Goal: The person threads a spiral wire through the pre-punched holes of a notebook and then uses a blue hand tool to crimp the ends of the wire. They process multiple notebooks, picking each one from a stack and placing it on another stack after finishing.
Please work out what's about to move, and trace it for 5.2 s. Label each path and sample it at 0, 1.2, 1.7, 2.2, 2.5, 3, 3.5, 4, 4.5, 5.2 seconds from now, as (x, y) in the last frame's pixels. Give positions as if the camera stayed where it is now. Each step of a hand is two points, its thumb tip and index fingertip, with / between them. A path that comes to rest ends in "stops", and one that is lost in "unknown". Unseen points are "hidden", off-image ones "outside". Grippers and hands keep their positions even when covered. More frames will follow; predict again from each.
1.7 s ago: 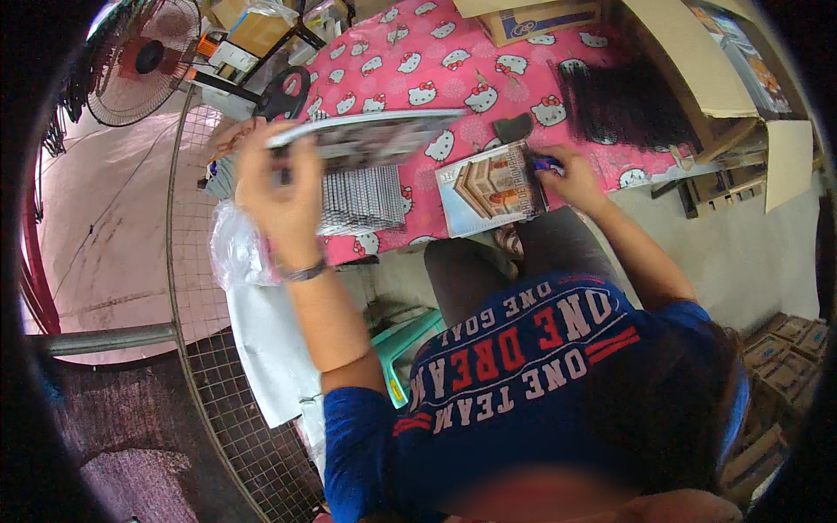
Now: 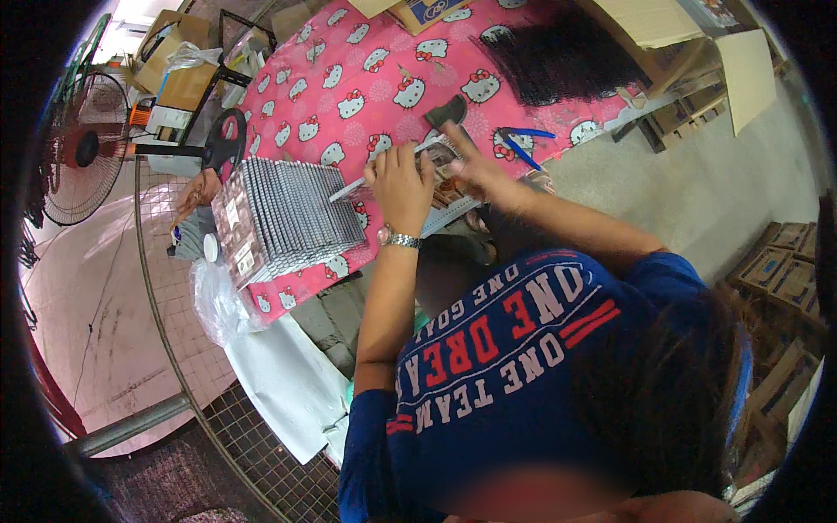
spiral notebook with picture cover: (392, 170) (388, 172) (396, 174) (392, 182) (411, 182) (426, 185) (426, 177) (416, 179) (421, 179) (422, 176)
dark green rubber pad: (446, 112) (446, 112) (446, 112) (431, 116) (460, 158) (462, 163) (467, 168) (429, 163) (427, 157) (391, 157)
black spiral wire: hidden (450, 155) (458, 157) (462, 179) (479, 185) (483, 191) (475, 184) (442, 177) (436, 177) (422, 174)
left hand: (422, 157)/(412, 148) (428, 163)/(417, 156) (440, 169)/(430, 149) (426, 177)/(412, 166) (446, 188)/(426, 177) (463, 196)/(440, 175) (456, 195)/(433, 171) (436, 188)/(408, 167) (431, 187)/(405, 172) (401, 181)/(380, 169)
right hand: (456, 161)/(453, 122) (452, 161)/(440, 148) (449, 157)/(433, 135) (430, 130)/(442, 108) (457, 163)/(432, 162) (475, 181)/(460, 179) (472, 181)/(450, 177) (446, 174)/(426, 168) (437, 162)/(419, 161) (399, 151)/(380, 159)

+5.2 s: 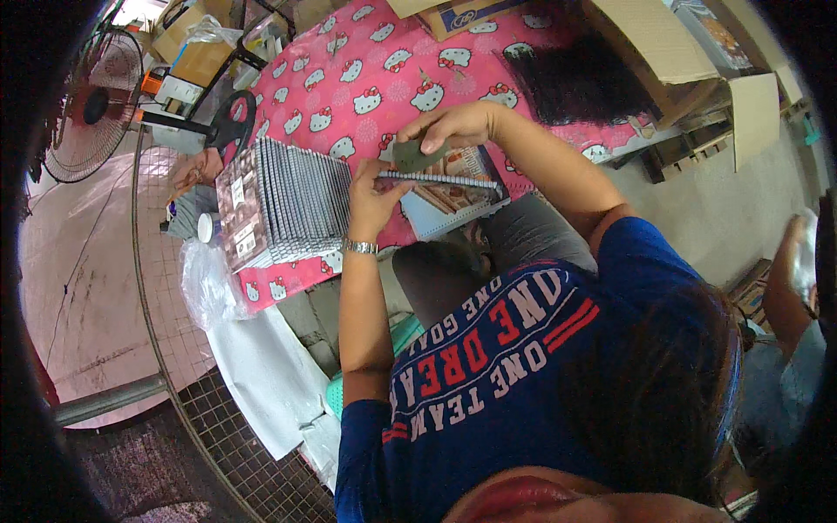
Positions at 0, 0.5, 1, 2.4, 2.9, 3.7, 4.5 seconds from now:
spiral notebook with picture cover: (433, 180) (438, 177) (425, 148) (240, 209) stops
spiral notebook with picture cover: (451, 196) (451, 196) (451, 196) (451, 196) (451, 196) (454, 189) (407, 192)
dark green rubber pad: (415, 156) (422, 158) (472, 120) stops
black spiral wire: (438, 178) (439, 174) (408, 140) (262, 200) (262, 200) hidden hidden
left hand: (414, 182)/(395, 168) (412, 182)/(396, 173) (387, 187)/(381, 179) (220, 252)/(213, 249) (264, 256)/(254, 252) (433, 198)/(433, 182) (431, 191)/(422, 184)
right hand: (422, 152)/(399, 158) (421, 163)/(414, 168) (525, 173)/(528, 152) (540, 92)/(547, 82) (549, 78)/(558, 70) (556, 82)/(557, 79) (519, 80)/(521, 76)

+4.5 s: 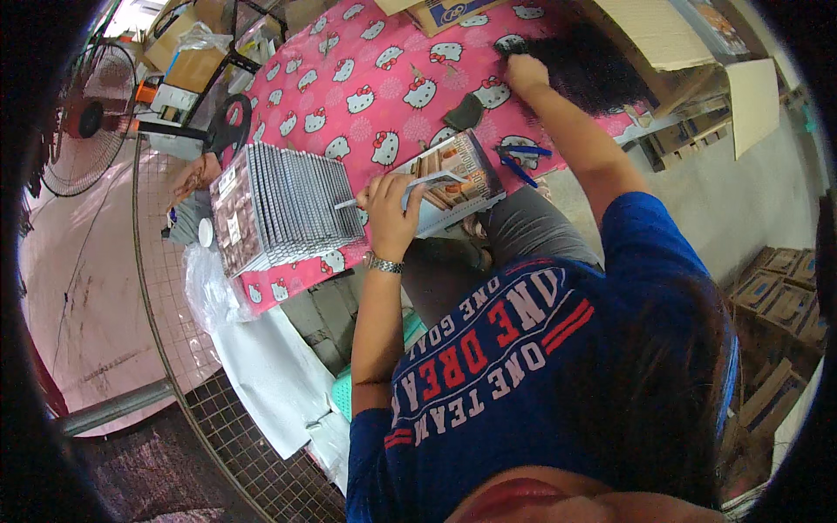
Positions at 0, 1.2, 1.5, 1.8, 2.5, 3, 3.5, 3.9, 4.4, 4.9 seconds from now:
spiral notebook with picture cover: (399, 190) (396, 178) (395, 178) (396, 176) (398, 171) (398, 179) (398, 185) (410, 180) stops
dark green rubber pad: (463, 112) (463, 112) (463, 112) (463, 112) (463, 112) (463, 112) (458, 119) (461, 163) (481, 170) (465, 161)
black spiral wire: (513, 59) (458, 153) (469, 166) (472, 168) (470, 160) (467, 165) (465, 193) (480, 191) (488, 196) (465, 184)
left hand: (423, 188)/(414, 181) (437, 175)/(428, 167) (436, 177)/(428, 167) (437, 174)/(427, 164) (447, 169)/(442, 152) (451, 177)/(443, 160) (445, 185)/(433, 170) (454, 193)/(435, 179) (463, 200)/(436, 173) (430, 183)/(407, 168)
right hand: (511, 71)/(513, 67) (465, 155)/(446, 153) (463, 160)/(444, 158) (482, 160)/(452, 155) (463, 163)/(453, 142) (455, 168)/(448, 149) (449, 123)/(458, 101) (451, 174)/(441, 178) (468, 158)/(454, 175) (449, 146)/(435, 163)

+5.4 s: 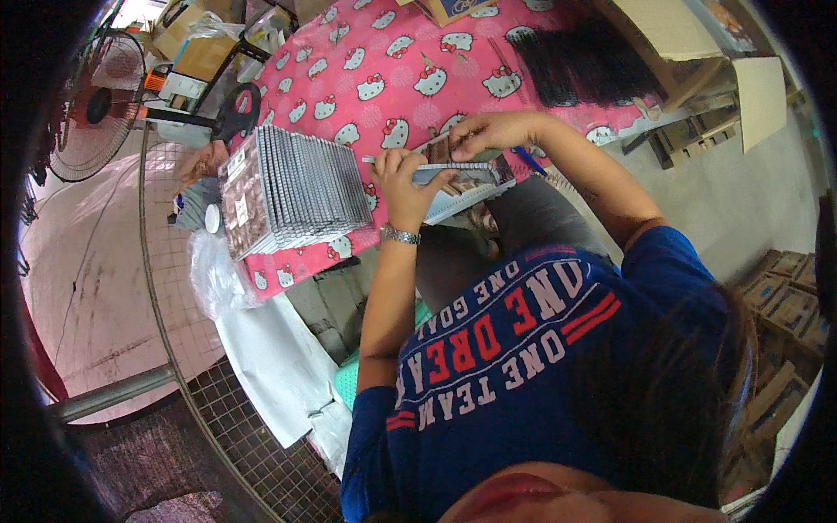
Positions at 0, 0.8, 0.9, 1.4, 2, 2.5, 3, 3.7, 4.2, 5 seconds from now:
spiral notebook with picture cover: (429, 169) (432, 170) (432, 173) (433, 169) (449, 179) (453, 174) (452, 167) (435, 144) (446, 141) (224, 208)
blue-handled pliers: (527, 157) (527, 157) (527, 157) (527, 157) (527, 157) (527, 157) (527, 157) (484, 143) (423, 199) (520, 152)
dark green rubber pad: (468, 148) (448, 150) (448, 149) (438, 149) (433, 151) (424, 145) (456, 99) stops
black spiral wire: (458, 166) (454, 171) (454, 173) (448, 167) (454, 175) (455, 167) (449, 152) (416, 128) (424, 130) (247, 192)
left hand: (447, 173)/(425, 163) (442, 176)/(420, 157) (443, 180)/(421, 160) (438, 175)/(413, 154) (423, 176)/(410, 163) (419, 172)/(400, 151) (408, 170)/(394, 160) (394, 176)/(391, 178) (395, 189)/(393, 173) (213, 140)/(215, 122)
right hand: (455, 160)/(453, 157) (431, 158)/(432, 162) (431, 150)/(429, 161) (416, 158)/(419, 159) (413, 143)/(414, 157) (399, 154)/(399, 155) (436, 99)/(459, 83) (493, 163)/(489, 126) (442, 211)/(422, 175) (512, 145)/(519, 129)

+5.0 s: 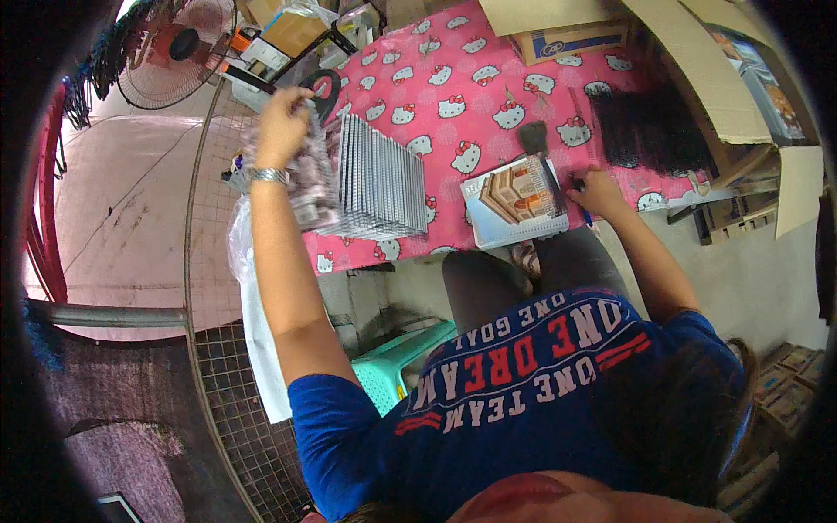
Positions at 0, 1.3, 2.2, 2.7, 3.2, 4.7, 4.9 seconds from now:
spiral notebook with picture cover: (298, 177) (337, 169) stops
spiral notebook with picture cover: (515, 201) (519, 201) (484, 188) (478, 191) (484, 189) (479, 200) (489, 192)
blue-handled pliers: (581, 200) (607, 190) stops
dark green rubber pad: (532, 137) (532, 137) (532, 137) (532, 137) (532, 137) (508, 143) (535, 190)
black spiral wire: hidden (598, 148) (551, 193) (539, 190) (543, 201) (532, 217) (546, 219)
left hand: (301, 112)/(306, 95) (524, 242)/(525, 220) (515, 191)/(508, 179) (514, 201)/(510, 190) (516, 202)/(513, 192) (522, 216)/(499, 200) (527, 217)/(504, 197)
right hand: (572, 193)/(580, 179) (596, 159)/(591, 159) (535, 201)/(529, 178) (542, 192)/(526, 184) (544, 198)/(529, 188) (513, 154)/(510, 147) (544, 200)/(520, 193)

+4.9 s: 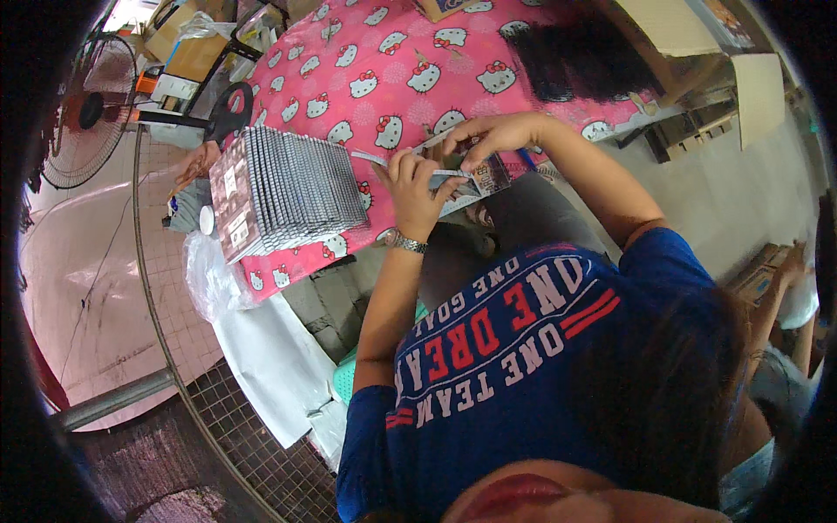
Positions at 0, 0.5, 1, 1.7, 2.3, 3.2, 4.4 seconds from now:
spiral notebook with picture cover: (413, 166) (419, 176) (421, 178) (420, 179) (414, 179) (414, 180) (430, 184)
dark green rubber pad: (460, 152) (479, 163) (472, 170) (441, 163) (439, 118) (458, 113) (433, 164)
black spiral wire: (481, 179) (483, 188) (474, 191) (449, 183) (440, 175) (435, 176) (448, 184)
left hand: (463, 180)/(433, 166) (461, 191)/(438, 170) (463, 195)/(433, 170) (437, 192)/(410, 173) (432, 186)/(406, 172) (420, 184)/(405, 176) (430, 190)/(413, 178)
right hand: (473, 159)/(447, 157) (474, 174)/(458, 165) (459, 175)/(445, 175) (427, 165)/(419, 170) (432, 138)/(429, 121) (428, 176)/(421, 163) (443, 174)/(428, 172)

